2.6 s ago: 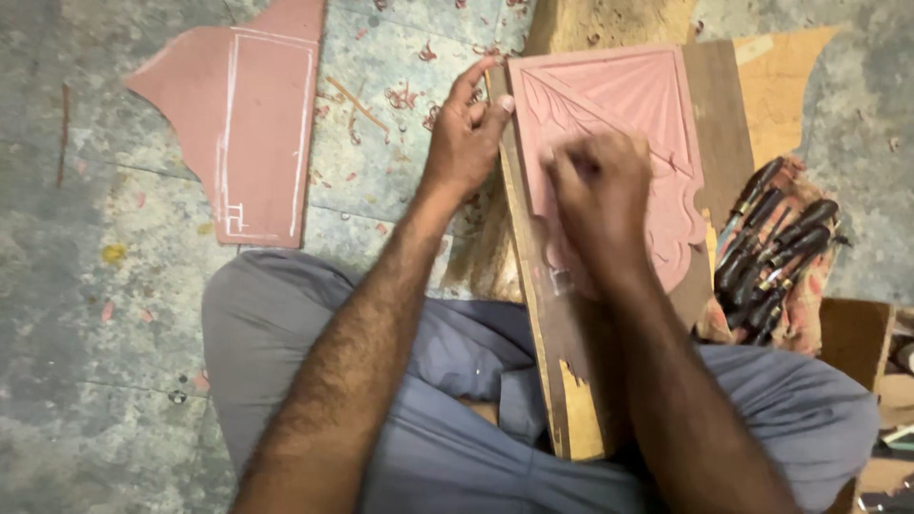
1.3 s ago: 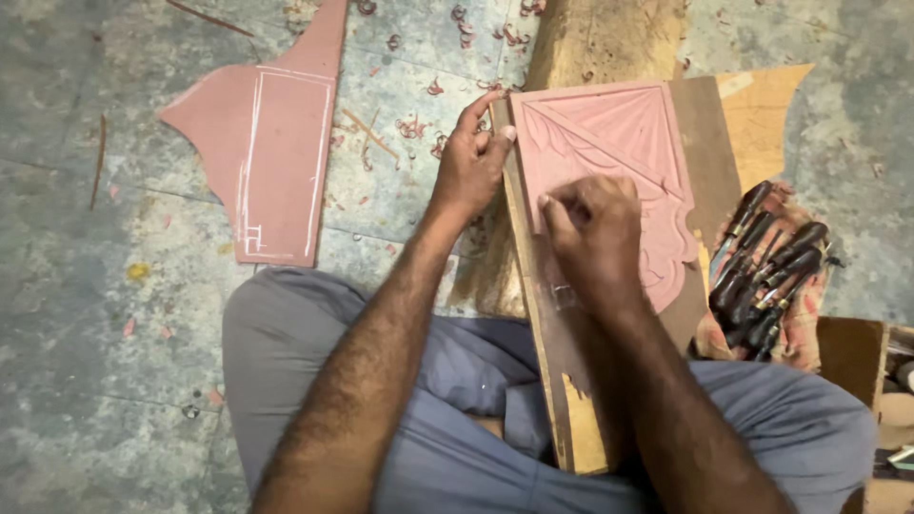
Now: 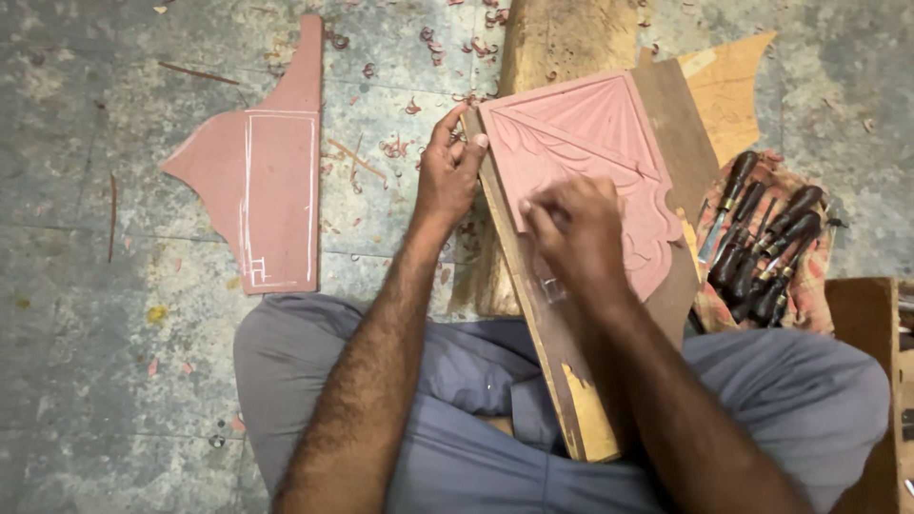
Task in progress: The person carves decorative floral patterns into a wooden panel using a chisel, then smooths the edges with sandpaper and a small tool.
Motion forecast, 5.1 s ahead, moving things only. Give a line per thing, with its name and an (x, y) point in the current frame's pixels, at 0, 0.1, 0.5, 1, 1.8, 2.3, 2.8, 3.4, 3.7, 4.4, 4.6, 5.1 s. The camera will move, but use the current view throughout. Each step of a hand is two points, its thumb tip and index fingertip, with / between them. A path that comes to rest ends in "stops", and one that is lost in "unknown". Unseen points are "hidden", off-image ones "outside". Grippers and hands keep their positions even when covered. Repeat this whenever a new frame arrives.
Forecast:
pink carved panel on wooden backing board: (578, 178) (579, 180) (578, 182) (581, 190) (599, 191) (602, 167) (601, 163) (607, 172) (604, 172) (606, 180) stops
small piece of sandpaper: (526, 207) (524, 203) (527, 210) (611, 159) (591, 228) (546, 193) (551, 196) (582, 195) (559, 206) (543, 191) (557, 223) (569, 217)
left hand: (483, 138)/(466, 102) (483, 140)/(466, 103) (483, 139)/(465, 104) (485, 139)/(446, 103) (526, 226)/(492, 179) (527, 213)/(496, 163) (525, 212)/(495, 161) (527, 211)/(500, 160) (521, 208)/(493, 161) (519, 209)/(496, 167) stops
right hand: (527, 208)/(534, 204) (520, 199)/(529, 196) (530, 215)/(535, 212) (617, 158)/(619, 157) (596, 228)/(595, 217) (550, 192)/(554, 187) (553, 192)/(557, 186) (580, 195)/(582, 196) (561, 211)/(571, 214) (549, 190)/(557, 185) (556, 219)/(569, 226) (570, 219)/(581, 221)

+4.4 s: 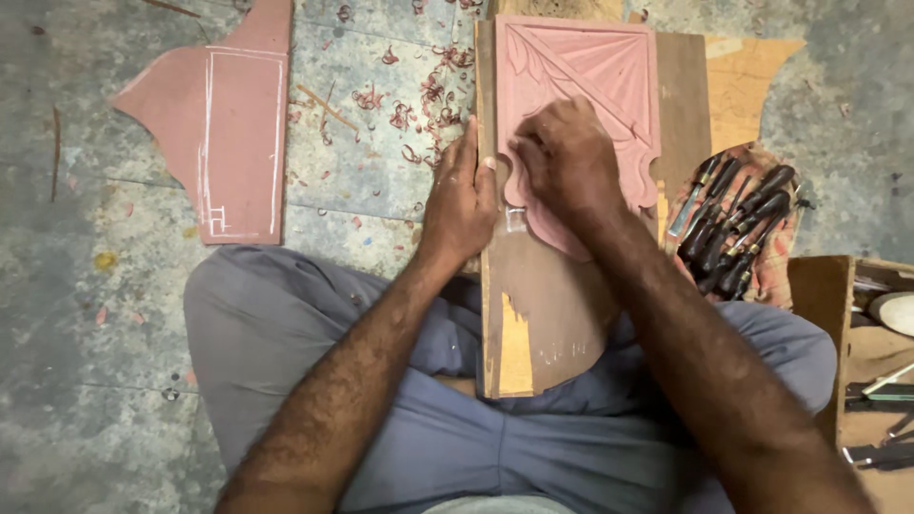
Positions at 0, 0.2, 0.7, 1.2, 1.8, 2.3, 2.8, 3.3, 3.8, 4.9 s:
small piece of sandpaper: (513, 143) (526, 178) (538, 172) (530, 145) (503, 142) (524, 152) (530, 175) (531, 193) (534, 195) (535, 184)
right hand: (518, 141)/(527, 136) (525, 174)/(538, 182) (539, 174)/(551, 176) (533, 153)/(546, 154) (503, 141)/(511, 138) (528, 156)/(541, 164) (529, 166)/(543, 176) (532, 198)/(543, 188) (534, 196)/(541, 186) (532, 181)/(543, 177)

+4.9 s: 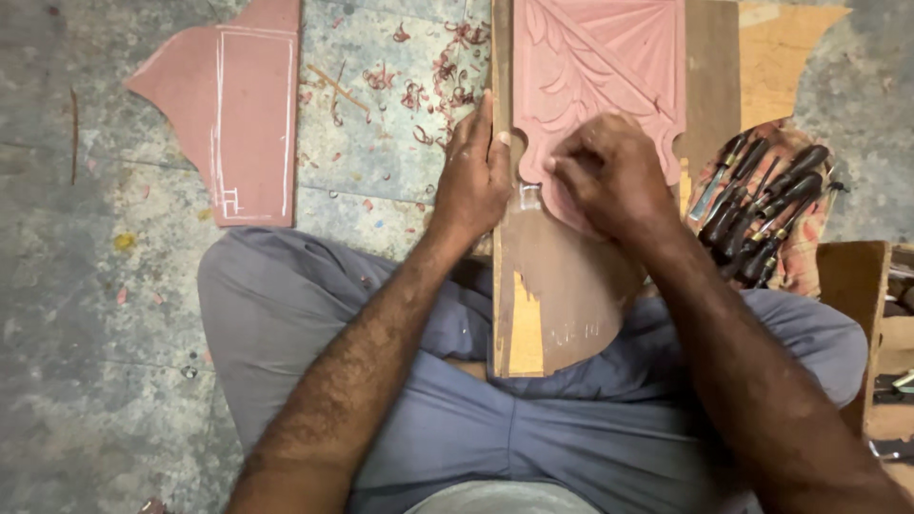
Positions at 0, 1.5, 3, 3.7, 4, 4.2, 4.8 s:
small piece of sandpaper: (550, 164) (578, 139) (562, 180) (563, 203) (561, 177) (555, 188) (568, 184)
right hand: (546, 160)/(558, 156) (578, 138)/(580, 140) (564, 182)/(572, 185) (570, 203)/(574, 200) (561, 180)/(571, 183) (558, 185)/(571, 187) (570, 179)/(581, 181)

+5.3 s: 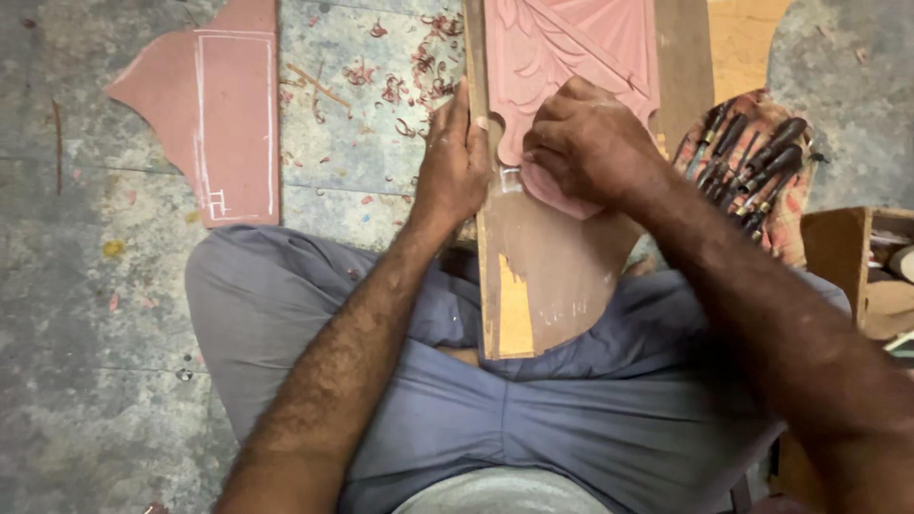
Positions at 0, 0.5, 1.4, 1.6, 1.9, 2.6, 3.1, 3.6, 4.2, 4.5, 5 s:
small piece of sandpaper: (527, 154) (521, 121) (518, 141) (529, 117) (524, 119) (604, 162) (555, 169) (530, 147) (527, 130) (524, 134) (521, 122)
left hand: (481, 122)/(458, 78) (479, 124)/(458, 78) (482, 124)/(459, 81) (482, 121)/(461, 79) (482, 124)/(460, 81) (526, 192)/(531, 149) (474, 123)/(482, 98) (487, 135)/(474, 84) stops
right hand: (532, 153)/(532, 144) (521, 126)/(528, 128) (519, 142)/(528, 142) (525, 118)/(535, 121) (526, 125)/(533, 128) (603, 159)/(608, 159) (559, 170)/(563, 165) (533, 148)/(536, 138) (527, 135)/(535, 129) (524, 134)/(532, 130) (521, 123)/(529, 124)

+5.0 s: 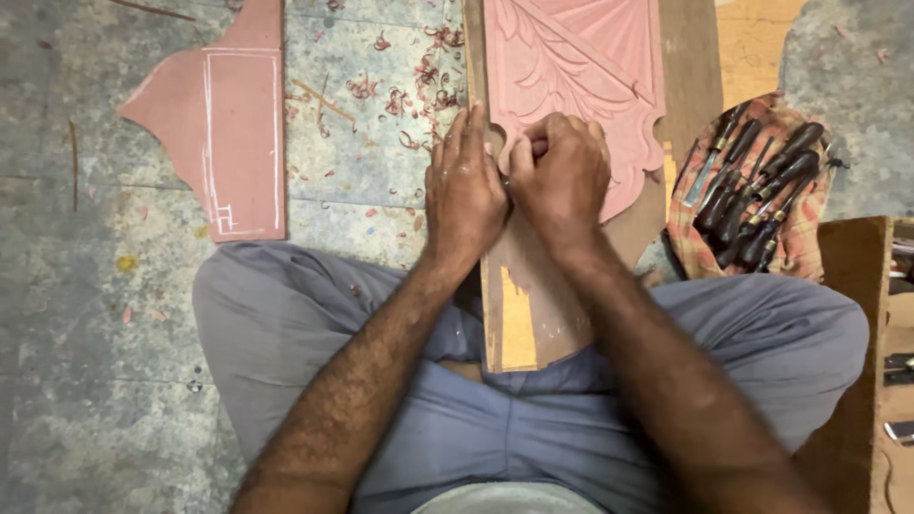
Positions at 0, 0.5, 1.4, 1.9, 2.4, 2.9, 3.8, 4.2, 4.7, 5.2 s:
small piece of sandpaper: (521, 140) (547, 168) (547, 182) (545, 170) (538, 167) (552, 199) (548, 191) (571, 208) (553, 191) (567, 196)
right hand: (521, 141)/(529, 142) (548, 165)/(551, 165) (550, 179)/(558, 175) (550, 176)/(564, 176) (537, 173)/(546, 178) (556, 198)/(562, 189) (548, 183)/(559, 184) (572, 214)/(570, 198) (565, 196)/(567, 185) (568, 197)/(573, 185)

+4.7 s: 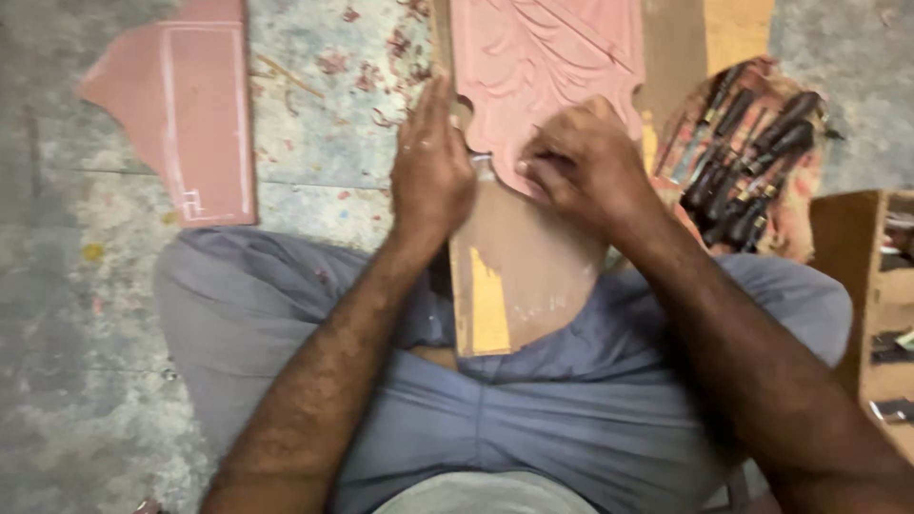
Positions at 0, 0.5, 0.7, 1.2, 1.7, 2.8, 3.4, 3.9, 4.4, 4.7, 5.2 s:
small piece of sandpaper: (523, 167) (537, 172) (524, 160) (514, 157) (510, 142) (535, 183) (516, 163) (558, 188) (527, 175) (545, 179) (516, 166)
right hand: (535, 173)/(537, 161) (538, 173)/(544, 160) (533, 167)/(538, 151) (520, 167)/(524, 151) (508, 148)/(519, 147) (536, 187)/(538, 174) (521, 168)/(528, 156) (556, 189)/(561, 176) (541, 183)/(547, 168) (549, 181)/(556, 169) (527, 166)/(535, 155)

